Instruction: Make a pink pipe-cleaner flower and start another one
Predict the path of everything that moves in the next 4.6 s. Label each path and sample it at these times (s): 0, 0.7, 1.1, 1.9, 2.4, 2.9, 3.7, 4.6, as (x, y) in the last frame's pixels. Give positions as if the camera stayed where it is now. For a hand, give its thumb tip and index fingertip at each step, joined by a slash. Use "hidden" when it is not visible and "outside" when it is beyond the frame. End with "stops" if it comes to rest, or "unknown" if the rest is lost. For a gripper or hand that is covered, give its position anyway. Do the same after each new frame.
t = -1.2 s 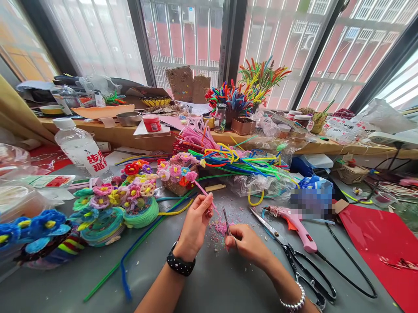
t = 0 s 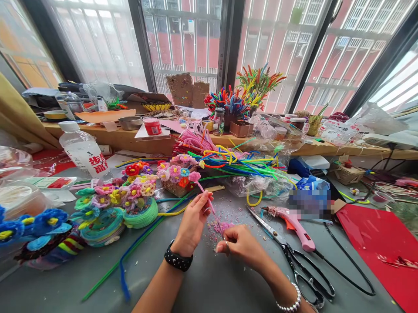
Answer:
pink pipe-cleaner flower: (202, 189) (202, 190) (204, 191) (206, 188) (207, 188) (209, 188) (207, 189) (210, 192)
small silver scissors: (223, 235) (222, 233) (222, 230) (222, 231) (223, 229) (222, 230) (226, 227) (226, 231)
left hand: (208, 194)/(210, 194) (209, 194)/(211, 195) (211, 195)/(213, 196) (211, 194)/(213, 196) (212, 195)/(215, 194) (216, 197)/(217, 196) stops
right hand: (211, 247)/(230, 255) (211, 240)/(227, 253) (214, 240)/(224, 256) (211, 237)/(228, 253) (211, 236)/(228, 252) (211, 237)/(228, 252) (221, 234)/(226, 251) (213, 236)/(232, 249)

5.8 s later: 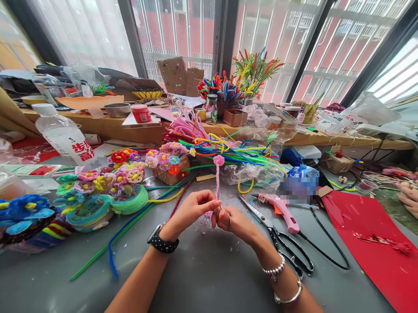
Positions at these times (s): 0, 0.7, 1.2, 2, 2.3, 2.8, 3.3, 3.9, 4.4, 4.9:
small silver scissors: (219, 211) (219, 207) (219, 209) (222, 209) (222, 207) (221, 208) (223, 207) (224, 209) (226, 204) (222, 204)
right hand: (221, 212)/(215, 231) (211, 213)/(219, 227) (213, 215)/(219, 229) (220, 213)/(220, 230) (213, 211)/(225, 226) (221, 213)/(219, 230) (214, 212)/(226, 225) (221, 212)/(220, 229) (218, 208)/(226, 221) (215, 211)/(223, 225)

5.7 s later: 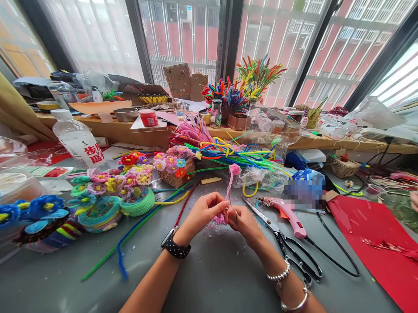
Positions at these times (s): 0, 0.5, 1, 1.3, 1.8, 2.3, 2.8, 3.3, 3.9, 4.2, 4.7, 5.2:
pink pipe-cleaner flower: (230, 184) (228, 183) (229, 184) (228, 184) (230, 184) (229, 186) (228, 187) (229, 187) (231, 188) (231, 187) (224, 185) (214, 179)
left hand: (230, 203)/(226, 210) (228, 203)/(224, 210) (228, 204)/(224, 211) (229, 203)/(224, 210) (229, 202)/(227, 208) (231, 205)/(227, 210) (229, 205)/(227, 210) (228, 205)/(227, 210) (232, 208)/(230, 214) (232, 208)/(229, 213) (226, 201)/(225, 201) (218, 191)/(217, 190)

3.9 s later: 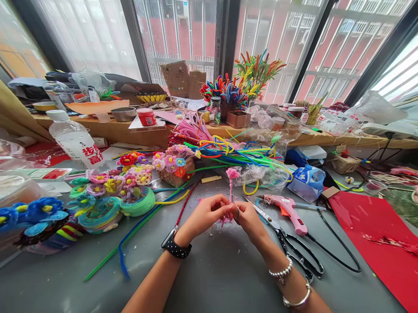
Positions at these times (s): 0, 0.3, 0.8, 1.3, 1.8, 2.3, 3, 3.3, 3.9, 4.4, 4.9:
pink pipe-cleaner flower: (231, 187) (232, 186) (224, 183) (214, 178) (210, 180) (221, 179) (215, 180) (213, 181) (208, 178) (198, 176) (205, 178)
small silver scissors: (233, 202) (234, 201) (232, 199) (230, 201) (231, 202) (226, 209) (231, 201) (229, 200) (217, 223) (216, 217) (218, 221)
left hand: (233, 207)/(231, 212) (232, 206)/(230, 211) (227, 200)/(226, 200) (218, 190)/(217, 189) (219, 192)/(217, 192) (224, 196)/(224, 196) (220, 192)/(223, 189) (216, 189)/(218, 190) (211, 187)/(213, 186) (205, 184)/(204, 183) (209, 186)/(210, 185)
right hand: (230, 205)/(233, 221) (230, 205)/(232, 222) (230, 204)/(229, 221) (227, 202)/(231, 225) (228, 206)/(226, 225) (226, 218)/(226, 231) (221, 210)/(228, 217) (225, 207)/(222, 221) (205, 238)/(218, 238) (207, 224)/(224, 235) (212, 229)/(219, 236)

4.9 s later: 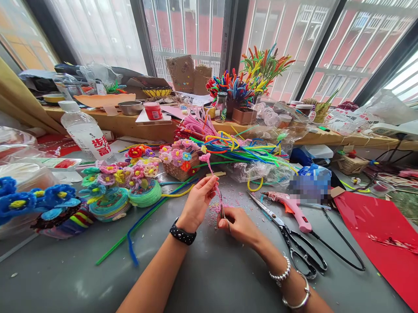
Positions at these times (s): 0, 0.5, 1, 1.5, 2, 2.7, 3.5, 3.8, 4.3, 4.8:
small silver scissors: (223, 214) (223, 209) (223, 208) (229, 203) (221, 213) (225, 205) (221, 210) (220, 212) stops
right hand: (218, 221)/(224, 229) (213, 214)/(230, 227) (211, 221)/(232, 225) (226, 213)/(228, 222) (208, 224)/(228, 227) (223, 216)/(224, 227) (211, 215)/(224, 229) (210, 217)/(227, 227) (218, 219)/(218, 233) (220, 223)/(219, 234)

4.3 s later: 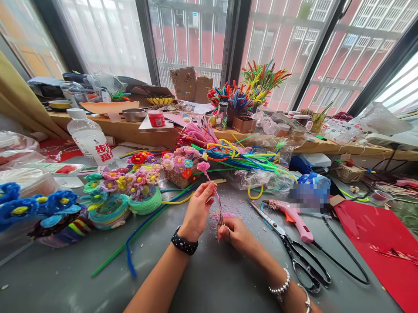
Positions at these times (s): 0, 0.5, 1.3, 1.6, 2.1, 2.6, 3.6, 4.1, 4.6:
right hand: (221, 227)/(220, 242) (223, 232)/(221, 243) (218, 228)/(220, 241) (213, 225)/(224, 236) (226, 231)/(225, 239) (215, 224)/(230, 237) (221, 225)/(226, 239) (215, 222)/(231, 236) (217, 224)/(229, 238)

